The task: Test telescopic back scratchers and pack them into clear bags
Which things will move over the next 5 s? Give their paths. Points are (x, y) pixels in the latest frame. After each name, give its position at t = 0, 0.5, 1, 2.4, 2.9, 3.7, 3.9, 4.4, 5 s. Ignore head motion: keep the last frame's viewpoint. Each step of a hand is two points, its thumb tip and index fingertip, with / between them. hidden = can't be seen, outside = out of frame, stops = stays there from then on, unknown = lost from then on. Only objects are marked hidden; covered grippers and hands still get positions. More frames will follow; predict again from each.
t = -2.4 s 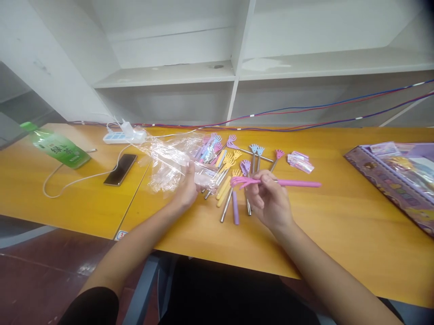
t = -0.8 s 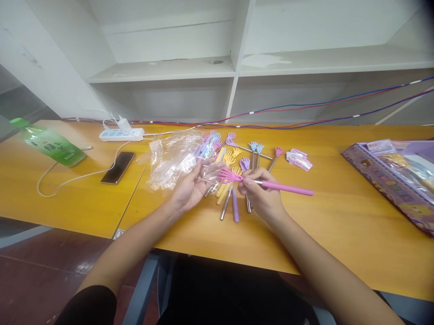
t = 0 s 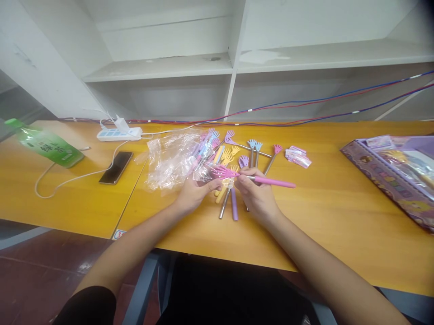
pink back scratcher: (254, 179) (249, 182) (253, 184) (218, 169) (206, 179) (205, 172) (204, 170) (206, 175) (203, 166)
clear plastic bag: (198, 169) (195, 174) (198, 175) (188, 164) (186, 175) (195, 162) (197, 159) (201, 170) (201, 161)
left hand: (222, 181)/(219, 172) (227, 187)/(224, 175) (221, 178)/(224, 172) (213, 170)/(205, 166) (222, 186)/(219, 179) (222, 181)/(217, 176) (232, 196)/(225, 187) (234, 201)/(230, 197) (218, 173)/(211, 173)
right hand: (239, 176)/(243, 177) (233, 181)/(235, 181) (233, 182)/(242, 184) (236, 176)/(233, 176) (228, 187)/(231, 185) (229, 197)/(224, 192) (226, 194)/(222, 191) (227, 192)/(228, 195) (230, 187)/(228, 183)

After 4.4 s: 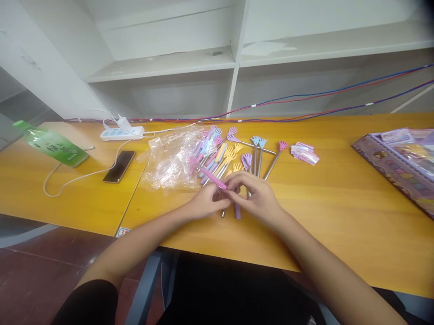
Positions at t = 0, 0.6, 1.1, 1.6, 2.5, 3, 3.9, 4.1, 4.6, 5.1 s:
pink back scratcher: (207, 173) (204, 164) (203, 166) (204, 166) (214, 166) (214, 166) (216, 160) (218, 159) (224, 159) (242, 189)
clear plastic bag: (201, 168) (201, 159) (200, 161) (200, 161) (209, 153) (209, 152) (211, 142) (214, 141) (223, 148) (245, 180)
left hand: (235, 200)/(232, 196) (219, 171)/(212, 171) (216, 167)/(213, 165) (217, 168)/(215, 159) (225, 178)/(223, 182) (224, 179)/(223, 181) (231, 188)/(229, 177) (229, 184)/(229, 180) (230, 188)/(229, 190) (237, 217)/(234, 214)
right hand: (228, 191)/(230, 193) (231, 185)/(229, 181) (227, 195)/(217, 194) (228, 193)/(219, 191) (224, 192)/(225, 187) (226, 191)/(228, 185) (231, 182)/(236, 182) (233, 179)/(236, 180) (229, 186)/(235, 185) (241, 170)/(239, 172)

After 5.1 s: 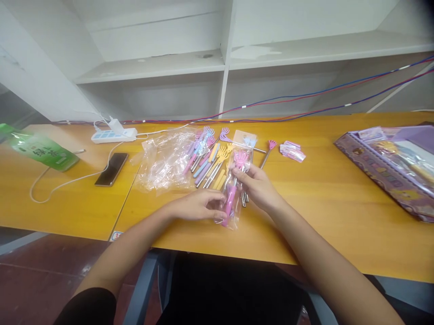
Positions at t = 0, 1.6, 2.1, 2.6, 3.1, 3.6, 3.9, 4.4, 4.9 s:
pink back scratcher: (234, 188) (219, 228) (220, 230) (220, 235) (221, 235) (221, 236) (220, 234) stops
clear plastic bag: (236, 179) (219, 220) (220, 222) (219, 227) (221, 227) (221, 227) (220, 225) stops
small pink label card: hidden hidden (297, 156) (240, 161) (223, 171) (221, 178) (219, 181) (218, 178) (216, 184)
left hand: (229, 214)/(227, 212) (211, 173)/(212, 165) (206, 176)/(213, 166) (207, 175)/(220, 170) (201, 172)/(219, 169) (203, 174)/(221, 169) (202, 173)/(219, 167) (213, 177)/(218, 162) (216, 179)/(216, 172)
right hand: (232, 169)/(231, 171) (228, 198)/(228, 204) (298, 158)/(308, 160) (245, 160)/(251, 158) (232, 171)/(228, 168) (232, 176)/(224, 172) (230, 178)/(221, 175) (225, 178)/(224, 167) (225, 179)/(219, 182)

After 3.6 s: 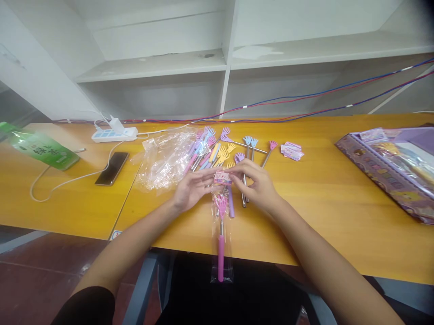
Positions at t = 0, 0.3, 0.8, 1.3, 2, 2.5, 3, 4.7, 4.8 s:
pink back scratcher: (222, 237) (220, 235) (218, 232) (217, 235) (219, 235) (226, 237) (228, 237) (413, 168) (414, 168)
clear plastic bag: (222, 227) (220, 226) (218, 224) (217, 226) (219, 227) (225, 229) (228, 228) (406, 163) (407, 163)
small pink label card: (222, 178) (220, 181) (219, 179) (217, 184) (220, 181) (222, 184) (221, 181) (371, 136) (373, 134)
left hand: (204, 174)/(222, 169) (203, 173)/(221, 167) (214, 178)/(219, 162) (217, 179)/(217, 172) (215, 184)/(225, 180) (221, 189)/(226, 191) (223, 186)/(216, 178) (213, 178)/(213, 172) (213, 179)/(214, 174)
right hand: (233, 176)/(225, 173) (231, 178)/(223, 175) (226, 178)/(225, 167) (226, 179)/(220, 182) (223, 180)/(225, 186) (227, 178)/(227, 187) (226, 178)/(227, 185) (418, 144)/(421, 143) (395, 137)/(388, 137)

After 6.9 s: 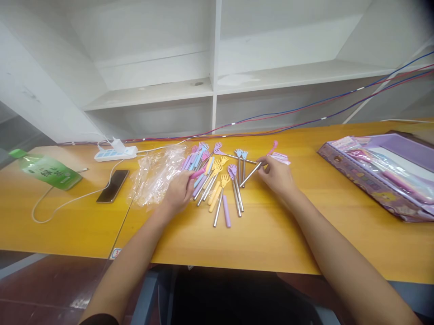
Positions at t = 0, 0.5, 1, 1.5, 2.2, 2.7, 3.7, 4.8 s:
telescopic metal rod with pink claw: (259, 165) (248, 173) (240, 177) (237, 180) (233, 182) (230, 184) (235, 190) (236, 193)
pink handle grip: (197, 174) (205, 182) (204, 181) (201, 182) (202, 190) (201, 191) (206, 197) (206, 197)
left hand: (192, 179)/(197, 173) (202, 185)/(210, 179) (201, 184)/(208, 179) (201, 184)/(209, 177) (206, 192)/(212, 186) (207, 192)/(212, 188) (213, 198)/(217, 194) (214, 200)/(218, 194)
right hand: (260, 169)/(256, 163) (250, 174)/(249, 174) (244, 177)/(243, 177) (241, 180)/(245, 183) (248, 180)/(240, 182) (241, 183)/(237, 183) (233, 192)/(225, 193) (234, 197)/(232, 198)

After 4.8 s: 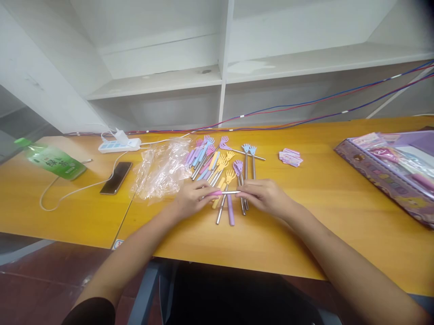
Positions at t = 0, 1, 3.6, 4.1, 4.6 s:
telescopic metal rod with pink claw: (244, 192) (240, 197) (260, 188) (261, 191) (234, 184)
pink handle grip: (210, 193) (210, 197) (139, 176) (145, 179) hidden
left hand: (217, 197)/(222, 191) (219, 201)/(221, 196) (153, 174)/(156, 178) (164, 178)/(159, 183) unknown
right hand: (239, 194)/(237, 195) (233, 199)/(234, 199) (360, 185)/(369, 200) unknown

